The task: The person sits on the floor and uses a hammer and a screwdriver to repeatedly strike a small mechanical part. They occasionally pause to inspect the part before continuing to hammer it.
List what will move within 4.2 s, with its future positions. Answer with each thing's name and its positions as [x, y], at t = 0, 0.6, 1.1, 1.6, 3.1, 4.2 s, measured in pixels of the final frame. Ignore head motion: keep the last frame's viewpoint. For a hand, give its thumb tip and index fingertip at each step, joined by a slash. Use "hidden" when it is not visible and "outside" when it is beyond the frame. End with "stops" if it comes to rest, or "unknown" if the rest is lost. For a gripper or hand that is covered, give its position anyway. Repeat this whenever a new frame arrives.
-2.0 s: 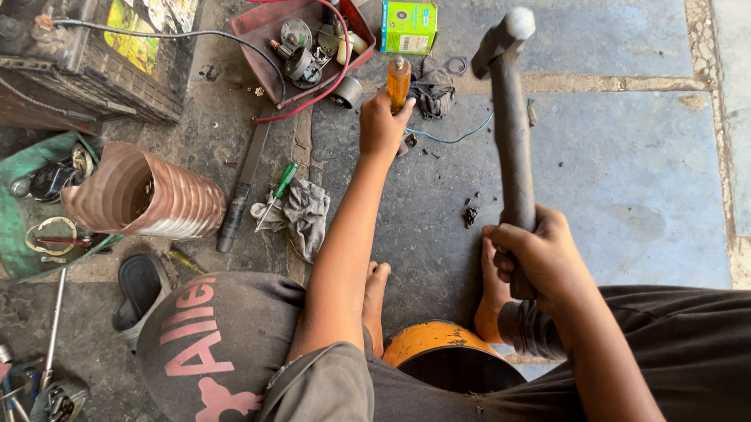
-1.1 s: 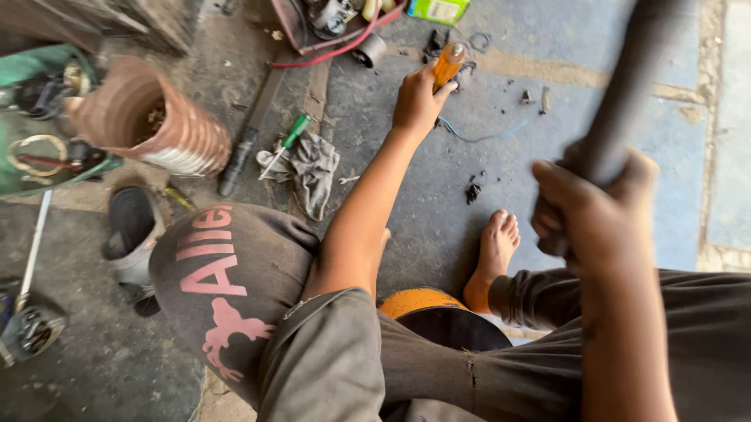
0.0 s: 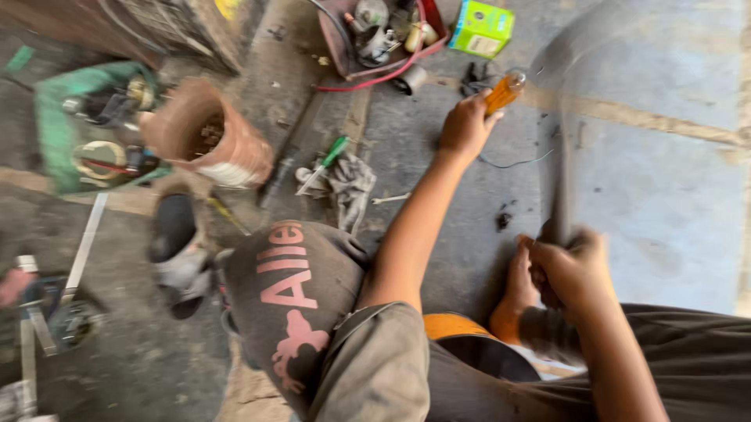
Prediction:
hammer with dark handle: [562, 170] [604, 163] [642, 158] [645, 127] [545, 175] [506, 221]
orange-handled screwdriver: [493, 101] [480, 106] [479, 99] [484, 99] [478, 112] [428, 95]
left hand: [495, 109]/[480, 92] [490, 117]/[478, 97] [489, 111]/[476, 94] [487, 111]/[476, 95] [487, 121]/[479, 103] [448, 111]/[431, 112]
right hand: [535, 235]/[542, 251] [632, 237]/[642, 239] [560, 242]/[575, 243] [566, 242]/[578, 240] [512, 242]/[524, 251] [463, 246]/[466, 254]

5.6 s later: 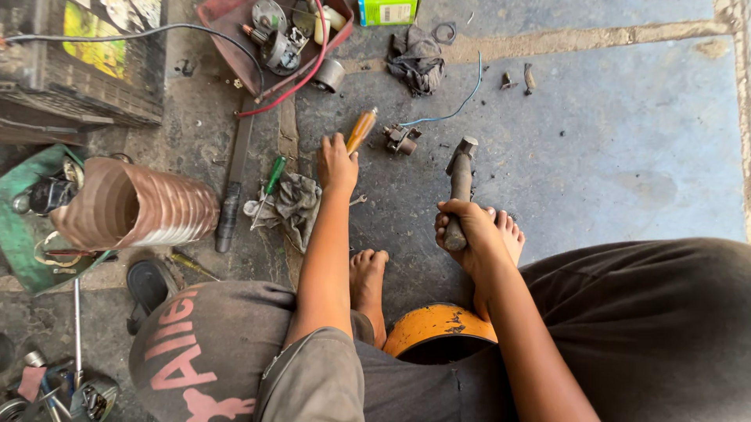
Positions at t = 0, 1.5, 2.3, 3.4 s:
hammer with dark handle: [460, 193] [435, 230] stops
orange-handled screwdriver: [352, 143] hidden [327, 159] [327, 159]
small metal part with blue wire: [401, 141] [493, 45] [463, 124] [414, 100]
left hand: [359, 153]/[343, 138] [466, 71]/[484, 4] [530, 198]/[487, 32] [494, 135]/[458, 67]
right hand: [442, 203]/[446, 209] [499, 144]/[496, 129] [539, 107]/[535, 89] [448, 73]/[434, 67]

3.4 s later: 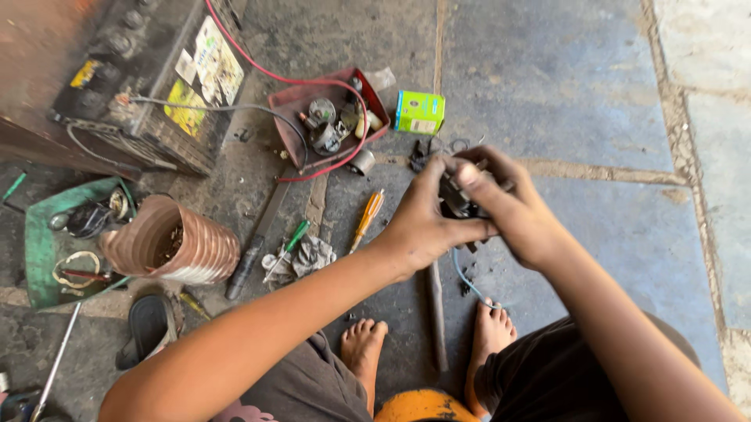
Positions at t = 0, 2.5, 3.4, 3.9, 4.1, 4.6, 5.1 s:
orange-handled screwdriver: [364, 225] [364, 225] [364, 225] [385, 181] [362, 224] [310, 146] [379, 201]
small metal part with blue wire: [466, 191] [432, 163] [420, 197] [411, 207] stops
left hand: [499, 230]/[474, 173] [457, 164]/[433, 125] [427, 201]/[411, 188] [378, 207]/[360, 197] [363, 243]/[346, 229] [380, 118]/[374, 120] [414, 146]/[392, 130]

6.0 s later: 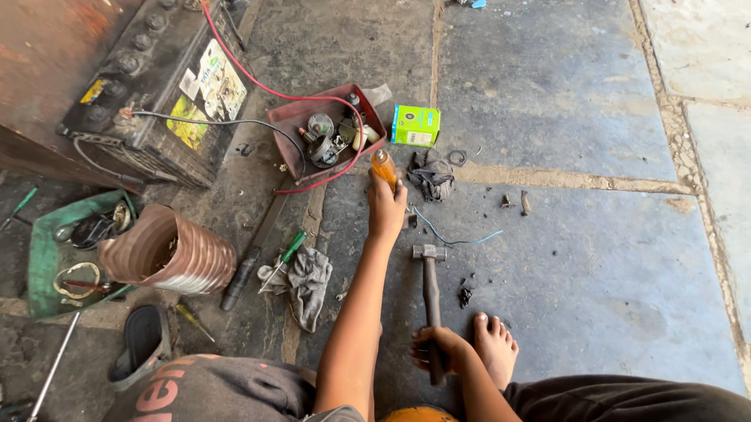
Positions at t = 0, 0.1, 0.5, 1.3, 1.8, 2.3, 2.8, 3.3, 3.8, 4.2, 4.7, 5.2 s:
hammer with dark handle: [432, 307] [432, 306] [457, 274] [464, 279] [449, 211] [458, 267] [539, 160] [424, 222] [480, 258] [471, 260] [466, 264] [459, 268]
orange-handled screwdriver: [386, 178] [391, 176] [399, 170] [427, 184] [429, 184] [419, 178] [434, 176] [438, 183] [434, 180] stops
left hand: [401, 182]/[380, 165] [405, 179]/[384, 164] [415, 174]/[402, 161] [441, 183]/[433, 172] [453, 192]/[445, 180] [447, 183]/[435, 177] [460, 178]/[451, 176] [464, 185]/[456, 173] [455, 185]/[446, 171] [447, 185]/[436, 175] [445, 182]/[436, 169] [442, 180]/[432, 163]
right hand: [412, 332]/[415, 336] [408, 326]/[416, 335] [439, 279]/[448, 288] [451, 303]/[461, 307] [478, 282]/[510, 272] [472, 306]/[485, 304] [523, 243]/[541, 245] [460, 319]/[480, 314] [484, 295]/[497, 298] [463, 299]/[475, 298] [453, 295]/[464, 294] [437, 294]/[451, 296]

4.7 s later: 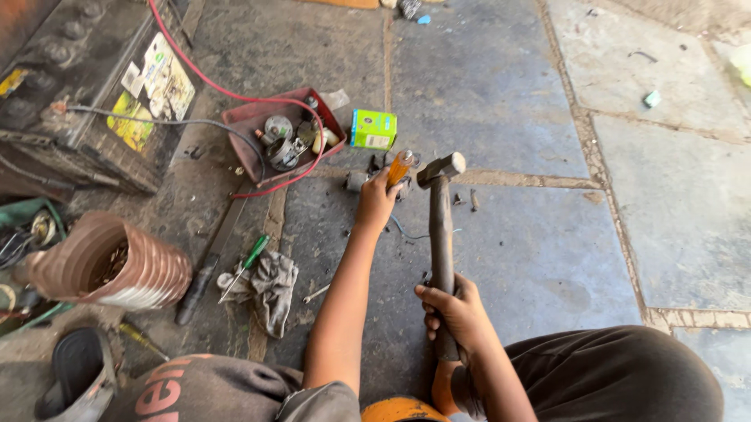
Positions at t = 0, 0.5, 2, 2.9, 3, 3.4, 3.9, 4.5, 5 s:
hammer with dark handle: [441, 252] [424, 257] [404, 266] [477, 240] [490, 221] [574, 139] [395, 239] [476, 231] [433, 231]
orange-handled screwdriver: [394, 176] [391, 175] [399, 166] [395, 173] [400, 177] [403, 182] [440, 225] [378, 165] [350, 179]
left hand: [400, 184]/[392, 172] [397, 183]/[387, 167] [394, 177]/[397, 176] [403, 182]/[394, 169] [403, 184]/[394, 170] [407, 189]/[400, 177] [436, 218]/[433, 214] [385, 175]/[376, 166] [369, 179]/[362, 178]
right hand: [418, 289]/[427, 288] [402, 290]/[414, 291] [391, 305]/[408, 301] [452, 287]/[466, 287] [458, 282]/[471, 284] [488, 239]/[503, 250] [407, 314]/[410, 289] [444, 263]/[457, 269] [411, 269]/[421, 267]

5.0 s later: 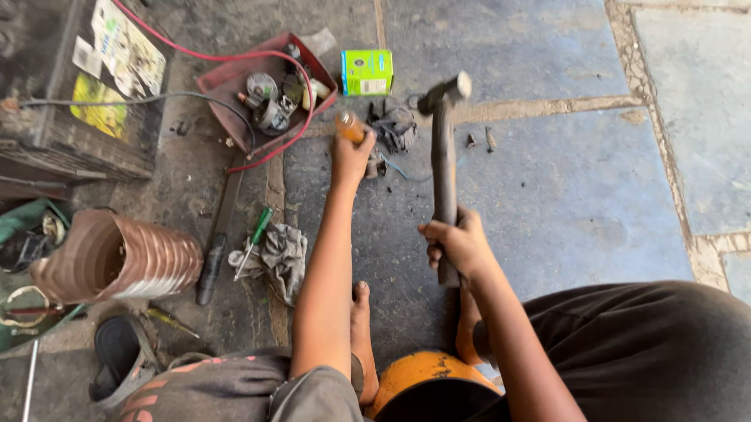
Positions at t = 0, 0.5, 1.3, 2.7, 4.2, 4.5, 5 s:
hammer with dark handle: [445, 182] [442, 187] [475, 163] [558, 63] [430, 204] [423, 196] [435, 203]
orange-handled screwdriver: [352, 132] [398, 127] [395, 126] [406, 118] [356, 153] [351, 155] [366, 144]
left hand: [372, 130]/[365, 129] [406, 132]/[397, 126] [405, 128]/[399, 122] [417, 117]/[407, 113] [387, 140]/[369, 144] [381, 141]/[366, 153] [386, 137]/[371, 143]
right hand: [423, 225]/[434, 222] [426, 230]/[438, 228] [449, 237]/[464, 243] [486, 192]/[510, 205] [412, 228]/[422, 237] [397, 206]/[406, 212] [416, 198]/[419, 202]

